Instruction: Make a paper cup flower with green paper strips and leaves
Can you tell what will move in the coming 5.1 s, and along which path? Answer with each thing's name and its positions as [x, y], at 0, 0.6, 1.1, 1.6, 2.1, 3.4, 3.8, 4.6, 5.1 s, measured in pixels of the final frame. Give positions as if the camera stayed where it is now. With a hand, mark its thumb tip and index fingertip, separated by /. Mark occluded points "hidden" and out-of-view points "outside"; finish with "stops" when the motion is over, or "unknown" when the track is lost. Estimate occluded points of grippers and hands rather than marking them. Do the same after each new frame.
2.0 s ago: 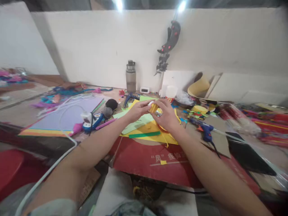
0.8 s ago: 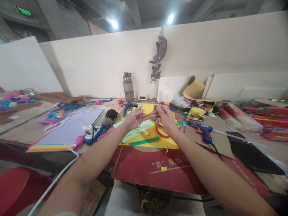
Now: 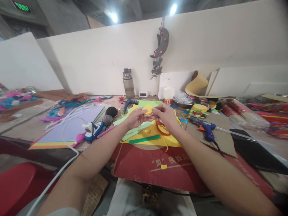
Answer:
white paper cup base: hidden [147, 110] [148, 110] [147, 110] [145, 106] [147, 108] [146, 109] [145, 109] [143, 106]
round yellow paper cap: [148, 110] [149, 107] [149, 108] [149, 109] [148, 107] [150, 111] [149, 111] [152, 110] [150, 117]
left hand: [149, 110]/[153, 111] [148, 106]/[150, 108] [148, 108]/[152, 110] [149, 109]/[152, 109] [148, 112]/[149, 100] [147, 112]/[151, 103] [147, 113]/[151, 103] [144, 109]/[148, 103] [139, 102]/[143, 101]
right hand: [152, 108]/[154, 110] [154, 110]/[149, 108] [154, 112]/[150, 112] [153, 113]/[151, 116] [150, 112]/[149, 103] [154, 116]/[148, 104] [153, 118]/[147, 104] [149, 116]/[152, 106] [147, 122]/[149, 114]

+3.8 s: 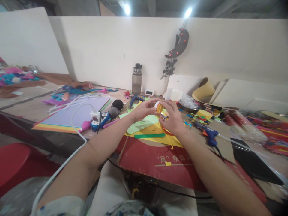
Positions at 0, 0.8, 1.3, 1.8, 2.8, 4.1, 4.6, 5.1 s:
white paper cup base: [157, 106] [155, 106] [151, 103] [149, 107] [145, 98] [143, 97] stops
round yellow paper cap: [160, 109] [162, 108] [157, 115] [153, 124] stops
scissors with red and yellow handles: [166, 124] [166, 124] [166, 123] [166, 121] [167, 106] [156, 114] stops
left hand: [158, 109]/[161, 101] [154, 106]/[158, 101] [148, 99]/[153, 99] [149, 108]/[152, 103] [147, 99]/[145, 98] [146, 96]/[141, 96] [146, 97]/[143, 95] [146, 96]/[144, 95]
right hand: [161, 116]/[158, 101] [158, 113]/[163, 104] [153, 119]/[156, 112] [164, 117]/[166, 116] [166, 111]/[166, 102] [154, 118]/[156, 127] [152, 119]/[156, 128] [152, 118]/[157, 127]

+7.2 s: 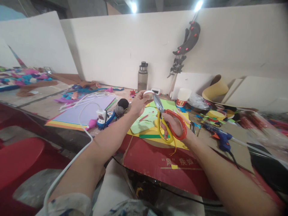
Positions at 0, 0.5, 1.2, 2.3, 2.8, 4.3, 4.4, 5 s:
left hand: [151, 95]/[148, 93] [151, 95]/[148, 93] [150, 93]/[148, 93] [147, 93]/[147, 94] [148, 94]/[148, 95] [151, 97]/[150, 96] [151, 97]/[150, 96] [153, 100]/[152, 99]
right hand: [160, 113]/[164, 125] [159, 115]/[163, 123] [156, 115]/[163, 120] [166, 116]/[165, 110] [165, 116]/[165, 110] [167, 115]/[166, 110] stops

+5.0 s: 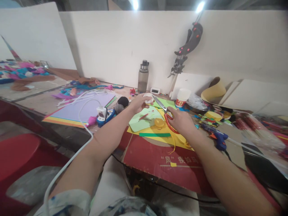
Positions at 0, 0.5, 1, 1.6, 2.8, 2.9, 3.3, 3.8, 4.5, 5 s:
left hand: [154, 99]/[152, 98] [154, 95]/[152, 97] [153, 95]/[151, 98] [151, 92]/[150, 94] [154, 95]/[152, 94] [155, 95]/[152, 94] [154, 96]/[152, 97] stops

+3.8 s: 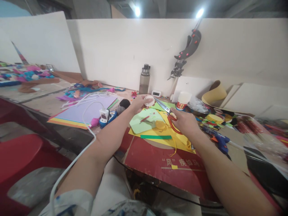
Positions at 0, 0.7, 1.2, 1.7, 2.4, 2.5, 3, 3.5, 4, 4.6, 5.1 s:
white paper cup base: [149, 101] [149, 101] [149, 101] [149, 100] [155, 100] [155, 100] [157, 104] [165, 108] [163, 104] [150, 98] [150, 99]
scissors with red and yellow handles: [170, 112] [169, 111] [169, 112] [171, 110] [170, 109] [171, 109] [173, 108] [179, 108] [179, 107] [173, 110] [170, 112]
left hand: [155, 100]/[153, 100] [154, 100]/[153, 100] [154, 101]/[154, 100] [152, 98]/[153, 98] [156, 104]/[152, 102] [157, 104]/[152, 103] [158, 102]/[158, 100] [167, 110]/[170, 103] [165, 104]/[168, 100] [147, 88]/[155, 96] [149, 88]/[153, 98]
right hand: [171, 117]/[170, 110] [171, 116]/[170, 110] [172, 117]/[170, 110] [171, 115]/[169, 109] [168, 117]/[167, 107] [167, 118]/[167, 107] [166, 117]/[169, 105] [167, 111]/[176, 105] [170, 109]/[174, 100] [175, 115]/[175, 107] [174, 117]/[172, 111]

